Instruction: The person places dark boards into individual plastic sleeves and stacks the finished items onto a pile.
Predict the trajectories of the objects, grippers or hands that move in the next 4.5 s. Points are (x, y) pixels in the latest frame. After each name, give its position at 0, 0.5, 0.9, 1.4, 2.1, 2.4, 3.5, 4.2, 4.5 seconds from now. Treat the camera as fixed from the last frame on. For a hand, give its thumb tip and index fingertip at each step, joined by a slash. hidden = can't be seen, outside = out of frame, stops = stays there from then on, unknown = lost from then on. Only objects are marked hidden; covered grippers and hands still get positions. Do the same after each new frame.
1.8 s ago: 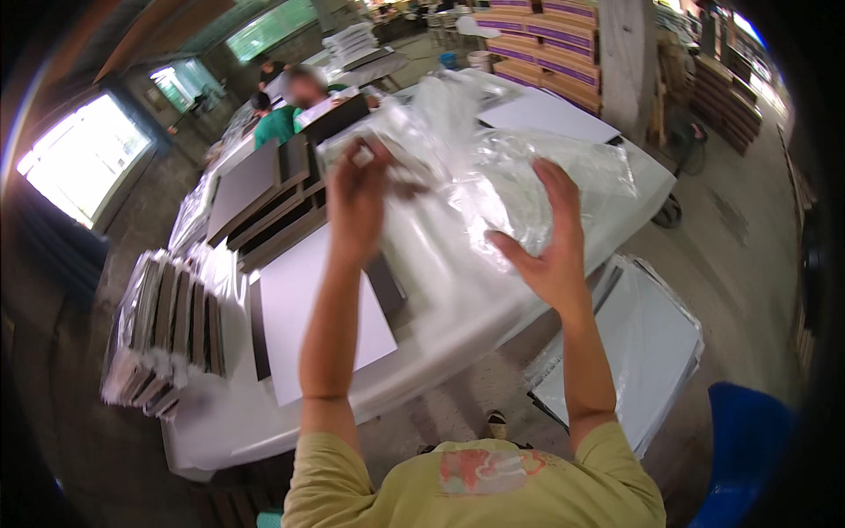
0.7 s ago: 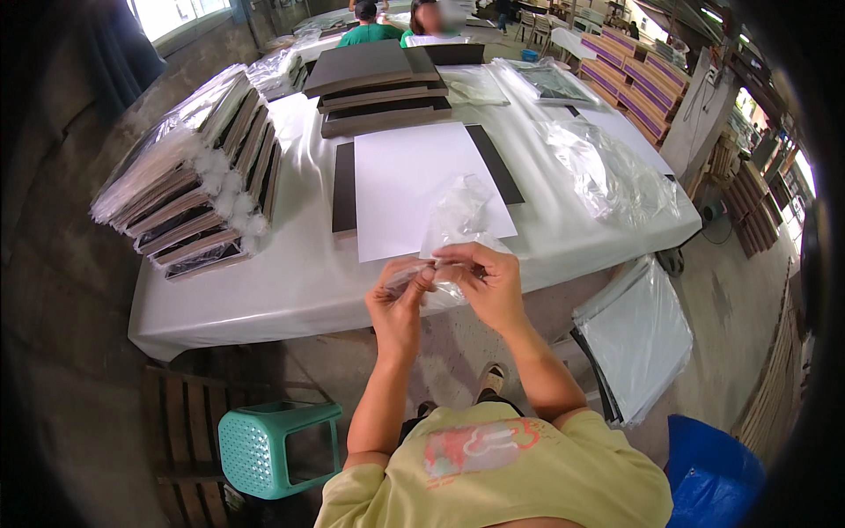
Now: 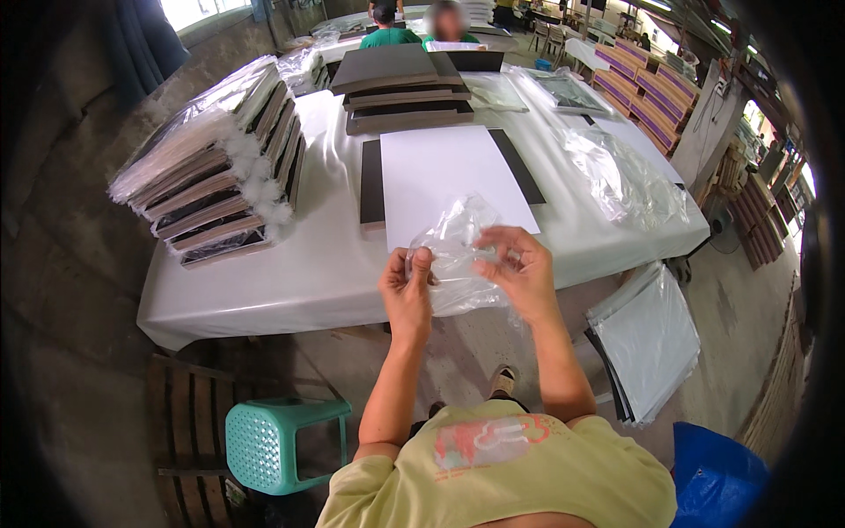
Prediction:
clear plastic sleeve: (459, 257) (472, 262) (481, 274) (499, 295) (474, 349) (550, 359) (426, 335) (478, 295) (462, 269)
left hand: (430, 251)/(431, 263) (452, 255)/(457, 262) (490, 272)/(486, 256) (515, 300)/(501, 306) (323, 298)/(331, 264) (409, 392)/(443, 349) (280, 335)/(297, 304) (380, 320)/(370, 299) (375, 277)/(365, 258)
right hand: (474, 262)/(482, 232) (469, 245)/(475, 230) (490, 266)/(493, 249) (558, 258)/(546, 267) (639, 379)/(620, 365) (629, 364)/(610, 348) (544, 348)/(531, 340) (589, 292)/(565, 271) (537, 261)/(540, 252)

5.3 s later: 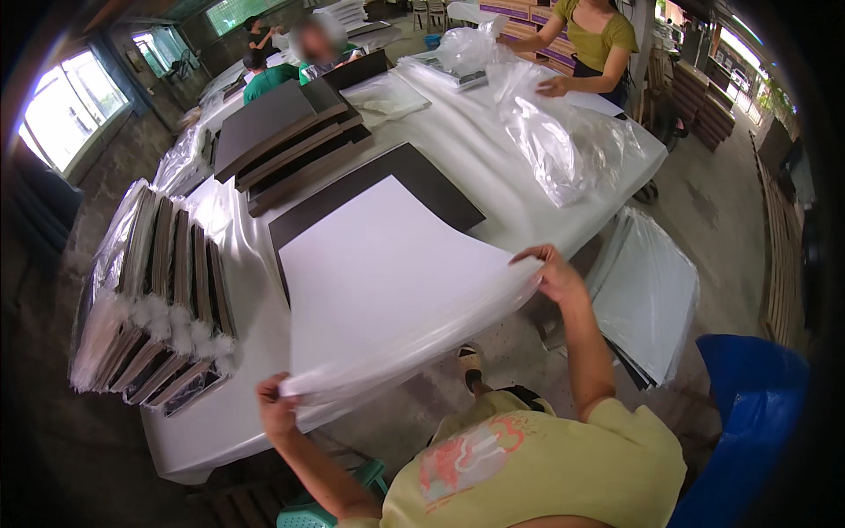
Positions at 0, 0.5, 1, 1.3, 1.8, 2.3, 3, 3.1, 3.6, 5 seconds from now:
clear plastic sleeve: (422, 343) (307, 117) (288, 99) (271, 88) (275, 104) (302, 122) (364, 209) (361, 214) (363, 221) (464, 324)
black board with white reverse: (389, 284) (329, 173) (313, 148) (305, 137) (301, 141) (339, 193) (389, 249) (386, 250) (385, 245) (464, 327)
left hand: (291, 396)/(280, 381) (116, 208)/(130, 180) (115, 209)/(124, 195) (114, 213)/(117, 188) (198, 218)/(200, 218) (252, 217)/(238, 207) (336, 290)/(307, 284) (348, 297)/(312, 288) (325, 333)/(310, 314) (409, 473)/(399, 460)
right hand: (529, 277)/(514, 257) (493, 51)/(481, 56) (421, 15)/(422, 36) (404, 13)/(400, 15) (393, 81)/(393, 80) (392, 133)/(398, 103) (458, 204)/(455, 192) (440, 218)/(437, 203) (464, 198)/(462, 192) (599, 377)/(589, 375)

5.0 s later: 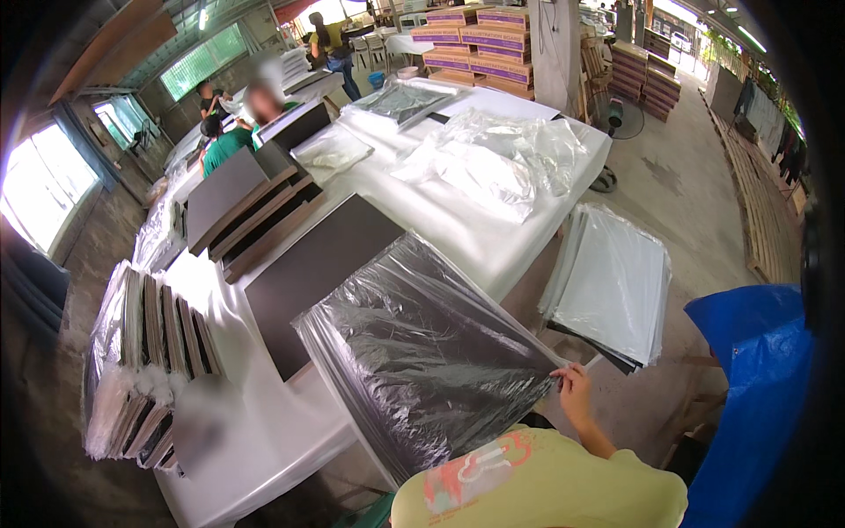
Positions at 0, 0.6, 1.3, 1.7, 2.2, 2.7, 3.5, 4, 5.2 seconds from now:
clear plastic sleeve: (422, 354) (619, 303) (614, 283) (606, 281) (606, 281) (606, 277) (644, 236) (554, 143) (332, 175)
black board with white reverse: (422, 356) (618, 305) (614, 286) (606, 283) (606, 283) (607, 279) (645, 238) (556, 145) (333, 179)
bundle of plastic-sleeved boards: (610, 284) (610, 284) (610, 284) (610, 284) (610, 284) (590, 301) (618, 257) (519, 135) (302, 206)
left hand: (406, 496)/(393, 485) (539, 413)/(548, 402) (540, 329)/(535, 328) (560, 256)/(539, 265) unknown
right hand: (569, 374)/(558, 375) (676, 388)/(677, 374) (647, 378)/(646, 372) unknown

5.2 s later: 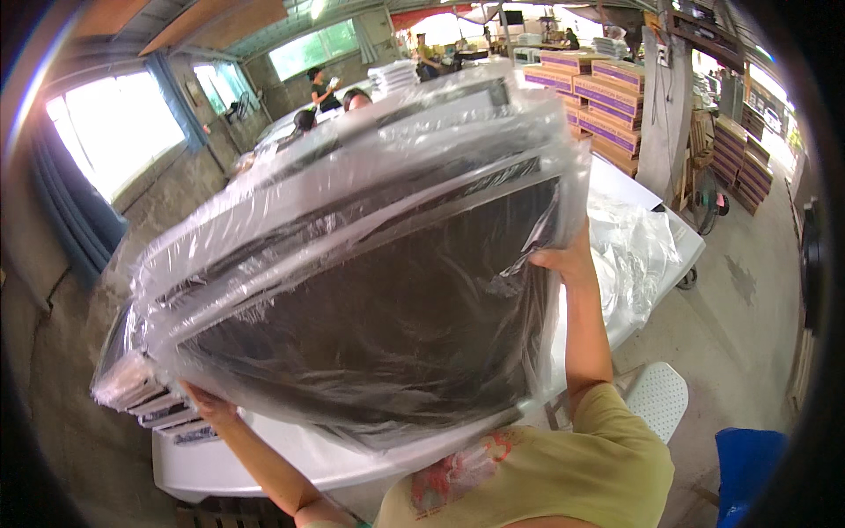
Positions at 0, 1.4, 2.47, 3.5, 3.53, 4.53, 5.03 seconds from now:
clear plastic sleeve: (383, 317) (336, 345) (354, 371) (380, 339) (373, 321) (410, 352) (406, 374)
black board with white reverse: (383, 319) (339, 353) hidden hidden hidden hidden hidden
bundle of plastic-sleeved boards: (363, 277) (380, 324) (390, 348) (395, 338) (390, 325) (414, 346) (416, 375)
left hand: (189, 396)/(183, 357) (126, 425)/(99, 323) (167, 417)/(165, 399) (164, 414)/(179, 405) (166, 410)/(180, 401) (154, 405)/(163, 385) (156, 414)/(164, 390)
right hand: (532, 265)/(554, 183) (688, 188)/(639, 198) (641, 265)/(626, 243) (595, 174)/(580, 187) (582, 167)/(569, 178) (659, 264)/(620, 222) (637, 285)/(629, 272)

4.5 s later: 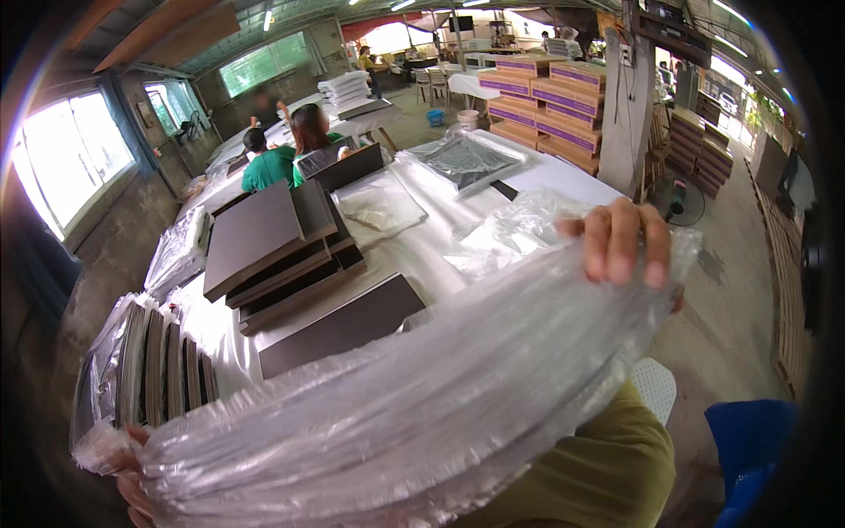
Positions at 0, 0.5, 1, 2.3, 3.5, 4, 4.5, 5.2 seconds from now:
clear plastic sleeve: (429, 442) (413, 449) (431, 385) (406, 419) (419, 411) (402, 389) (398, 389) (394, 377)
black board with white reverse: hidden hidden (444, 392) (419, 439) (431, 417) (402, 389) (398, 389) (394, 377)
bundle of plastic-sleeved boards: (409, 403) (400, 418) (395, 344) (390, 359) (388, 358) (365, 349) (367, 345) (367, 333)
left hand: (142, 505)/(144, 481) (147, 513)/(146, 485) (143, 493)/(140, 459) (193, 479)/(188, 435) (238, 480)/(230, 434) (258, 496)/(245, 448) (271, 460)/(251, 439) (303, 457)/(274, 438)
right hand: (690, 312)/(669, 283) (675, 342)/(673, 334) (609, 251)/(570, 237) (573, 304)/(561, 238) (563, 309)/(528, 267) (584, 296)/(519, 285) (501, 347)/(507, 297) (501, 346)/(504, 287)

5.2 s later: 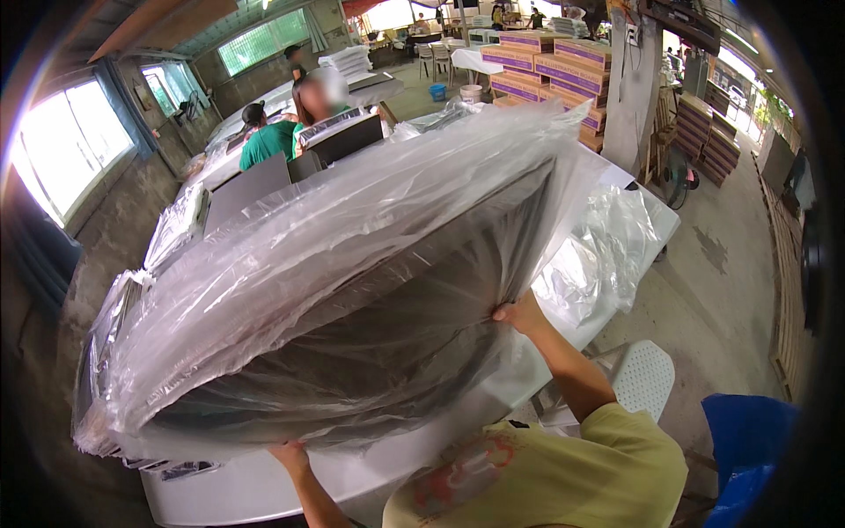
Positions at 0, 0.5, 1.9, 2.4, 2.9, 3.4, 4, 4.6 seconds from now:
clear plastic sleeve: (383, 343) (379, 342) (250, 298) (86, 409) (42, 395) (54, 340) (113, 366) (81, 395)
black board with white reverse: (383, 343) (379, 342) (250, 298) (85, 410) (41, 396) (54, 341) (114, 368) (81, 397)
bundle of plastic-sleeved boards: (357, 297) (351, 296) (231, 318) (87, 413) (45, 394) (56, 346) (122, 385) (89, 412)
left hand: (292, 426)/(266, 407) (258, 420)/(240, 406) (271, 488)/(253, 482) unknown
right hand: (492, 312)/(498, 254) (496, 305)/(495, 265) (443, 316)/(428, 308) (135, 410)/(149, 365) (31, 344)/(43, 326) (34, 319)/(56, 288) (99, 350)/(103, 345) (122, 422)/(109, 382)

